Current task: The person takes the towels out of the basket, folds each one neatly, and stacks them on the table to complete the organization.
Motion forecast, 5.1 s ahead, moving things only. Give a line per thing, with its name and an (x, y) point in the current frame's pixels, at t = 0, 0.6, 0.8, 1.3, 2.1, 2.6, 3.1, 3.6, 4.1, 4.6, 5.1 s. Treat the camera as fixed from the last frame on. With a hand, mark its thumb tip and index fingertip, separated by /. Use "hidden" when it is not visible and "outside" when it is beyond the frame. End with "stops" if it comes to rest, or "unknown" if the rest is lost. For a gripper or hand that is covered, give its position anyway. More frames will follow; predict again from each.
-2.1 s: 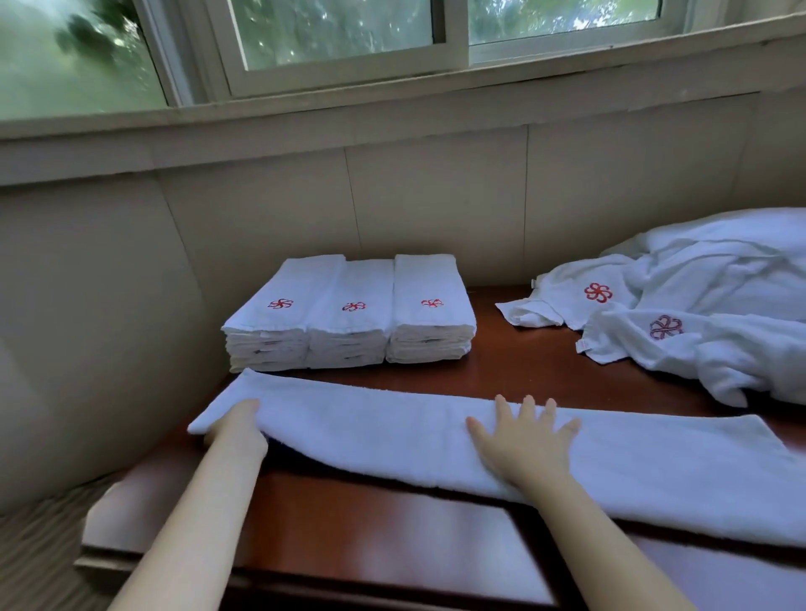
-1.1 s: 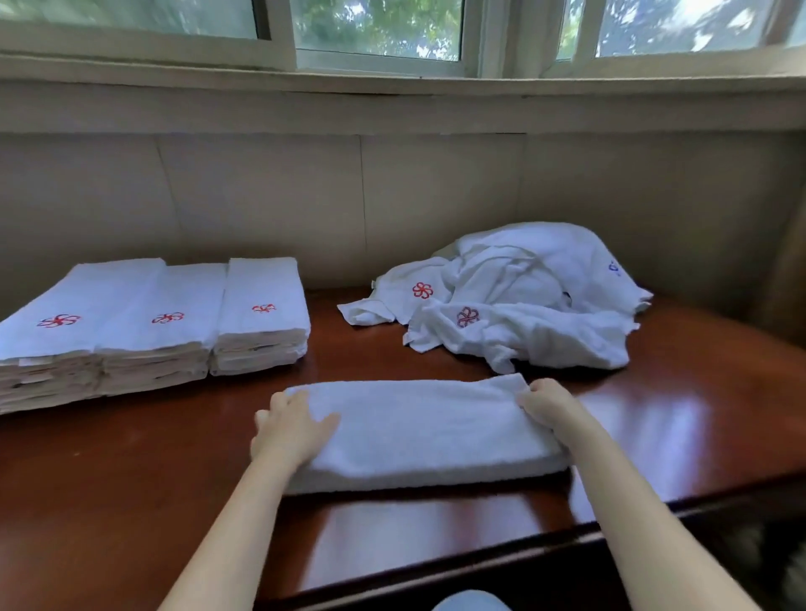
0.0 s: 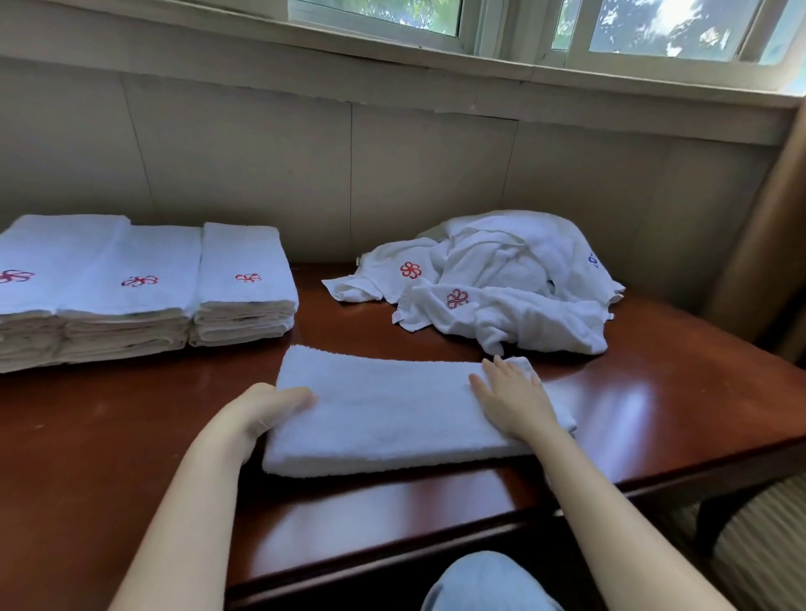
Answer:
white towel with red flower logo: (409, 413) (385, 393) (334, 343) (364, 418) (376, 429) (381, 430) (372, 433) (239, 348) (36, 231) (37, 265) (31, 261)
left hand: (314, 402)/(301, 410) (252, 309)/(268, 312) (262, 302)/(265, 296) (277, 389)/(265, 406) (303, 392)/(241, 411) (301, 408)/(237, 418) (309, 456)/(292, 449) (148, 387)/(173, 337) outside outside outside
right hand: (475, 375)/(485, 360) (344, 346)/(332, 347) (414, 251)/(397, 247) (472, 365)/(497, 355) (494, 353)/(501, 361) (501, 357)/(503, 367) (436, 370)/(468, 341) (317, 289)/(312, 241) (111, 207)/(112, 199) (90, 230)/(107, 210) (105, 232)/(114, 221)

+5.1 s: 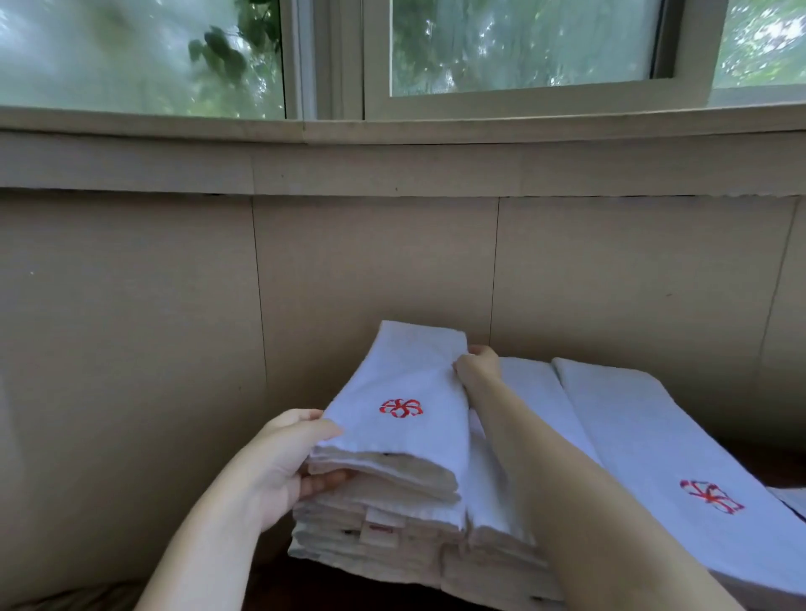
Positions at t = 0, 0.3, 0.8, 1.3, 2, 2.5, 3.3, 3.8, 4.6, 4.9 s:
left hand: (342, 433)/(344, 423) (366, 448)/(343, 429) (421, 539)/(485, 485) outside unknown
right hand: (461, 365)/(466, 351) (464, 372)/(471, 360) (521, 541)/(469, 491) unknown

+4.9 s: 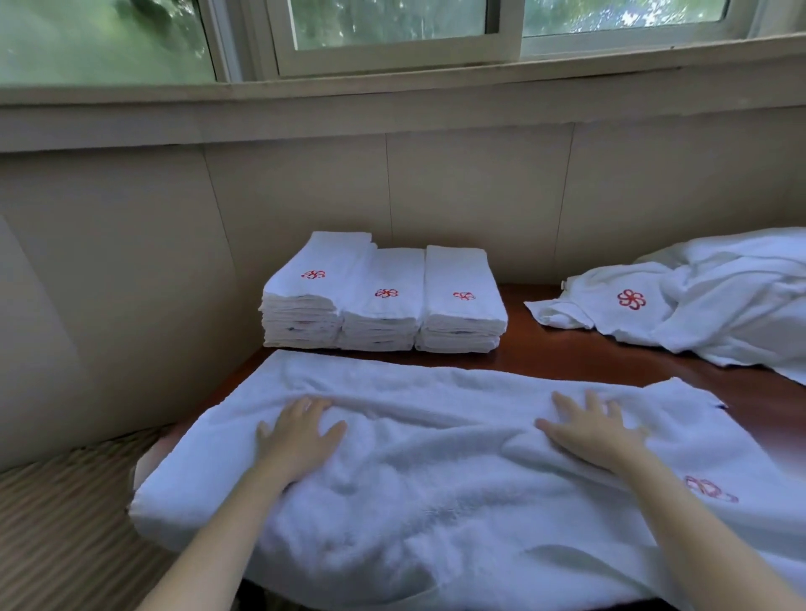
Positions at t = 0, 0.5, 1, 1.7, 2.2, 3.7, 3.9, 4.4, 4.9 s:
white towel with red flower logo: (453, 479) (458, 445) (452, 431) (459, 470) (481, 465) (465, 469) (465, 475) (466, 474) (513, 474)
left hand: (338, 415)/(331, 395) (336, 357)/(329, 373) (338, 342)/(339, 333) (336, 406)/(327, 383) (487, 401)/(488, 401) (340, 371)/(336, 371) (298, 401)/(303, 386) (264, 407)/(267, 399) (481, 422)/(454, 393)
right hand: (537, 419)/(553, 399) (589, 382)/(578, 382) (591, 333)/(585, 327) (653, 443)/(649, 433) (750, 414)/(768, 424) (561, 430)/(550, 435) (547, 428)/(540, 429) (550, 461)/(536, 456) (646, 434)/(668, 415)

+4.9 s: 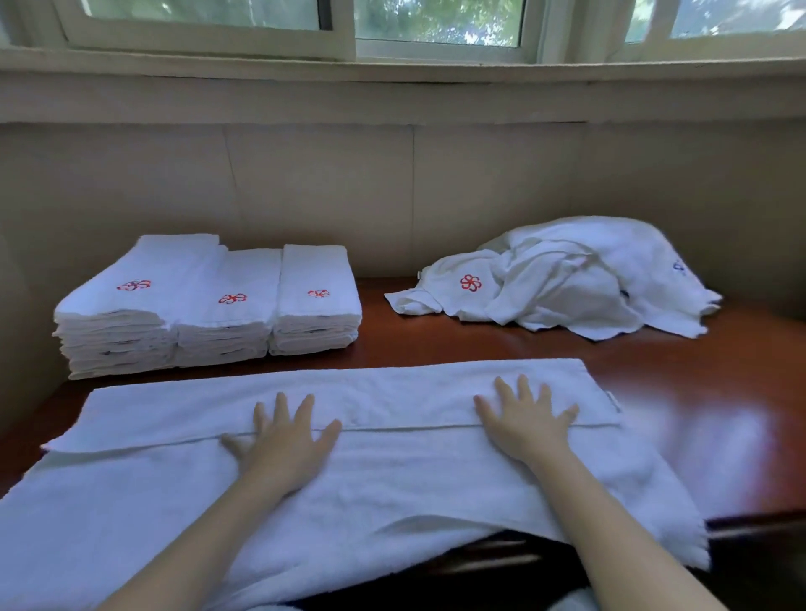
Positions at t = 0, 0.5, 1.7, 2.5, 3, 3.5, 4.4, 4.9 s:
white towel with red flower logo: (371, 460) (385, 458) (371, 469) (347, 470) (340, 469) (383, 452) (374, 467) (387, 475)
left hand: (335, 417)/(311, 393) (322, 411)/(327, 416) (347, 417)/(337, 433) (157, 419)/(106, 418) (189, 388)/(166, 378) (343, 387)/(324, 365) (333, 554)/(350, 477) (175, 530)/(188, 509)
right hand: (477, 397)/(496, 378) (526, 405)/(508, 391) (429, 437)/(420, 436) (382, 380)/(403, 368) (362, 401)/(372, 373) (430, 385)/(433, 366) (375, 542)/(357, 477) (348, 484)/(342, 462)

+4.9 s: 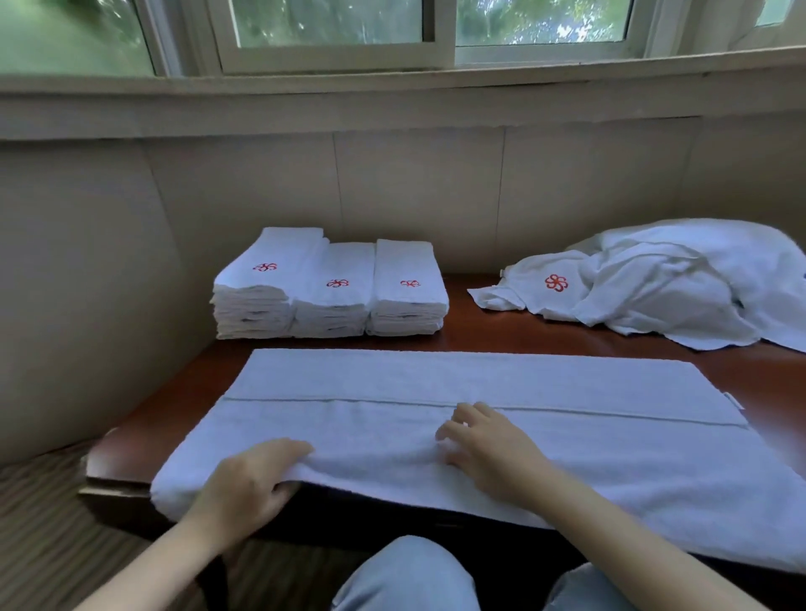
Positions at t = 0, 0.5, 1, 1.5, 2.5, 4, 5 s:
white towel with red flower logo: (472, 441) (474, 419) (453, 387) (467, 397) (477, 410) (463, 407) (477, 405)
left hand: (306, 454)/(313, 441) (208, 396)/(213, 408) (254, 342)/(251, 352) (413, 358)/(411, 355) (405, 368)/(406, 359) (396, 357)/(401, 340) (311, 368)/(302, 356)
right hand: (436, 445)/(430, 427) (462, 411)/(459, 410) (449, 344)/(451, 345) (489, 370)/(509, 372) (714, 456)/(737, 448) (645, 371)/(635, 353) (383, 410)/(390, 388)

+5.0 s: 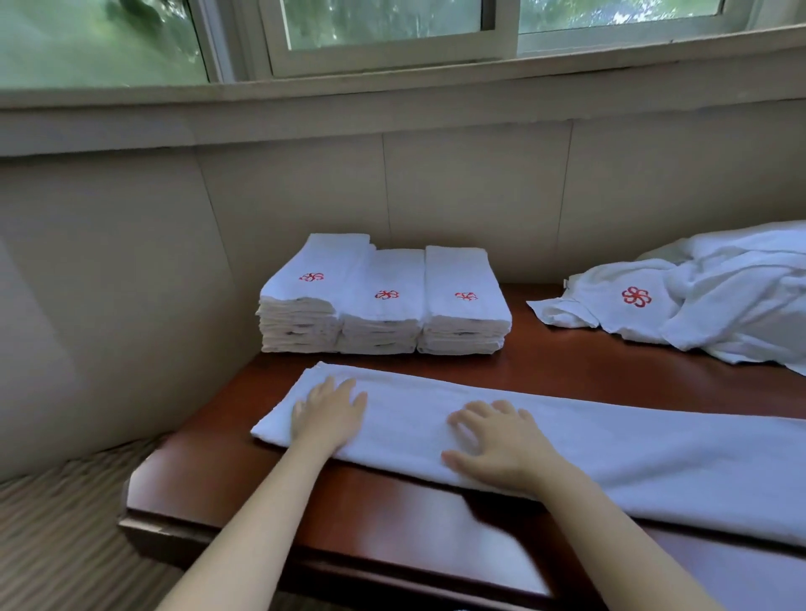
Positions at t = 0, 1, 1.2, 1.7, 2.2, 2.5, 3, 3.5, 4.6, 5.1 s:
white towel with red flower logo: (554, 447) (504, 450) (501, 453) (533, 454) (542, 452) (529, 450) (518, 450) (523, 452) (525, 451) (534, 451)
left hand: (361, 391)/(351, 375) (282, 373)/(277, 388) (282, 381)/(278, 390) (346, 406)/(336, 388) (369, 407)/(360, 383) (366, 410)/(341, 389) (566, 420)/(549, 389) (582, 426)/(551, 389) (462, 408)/(450, 378) (287, 426)/(235, 448)
right hand: (444, 448)/(450, 419) (464, 376)/(471, 387) (458, 384)/(476, 387) (396, 437)/(387, 403) (398, 435)/(394, 410) (517, 460)/(521, 420) (785, 498)/outside (670, 430)/(664, 426) (739, 439)/(740, 413) (455, 431)/(456, 402)

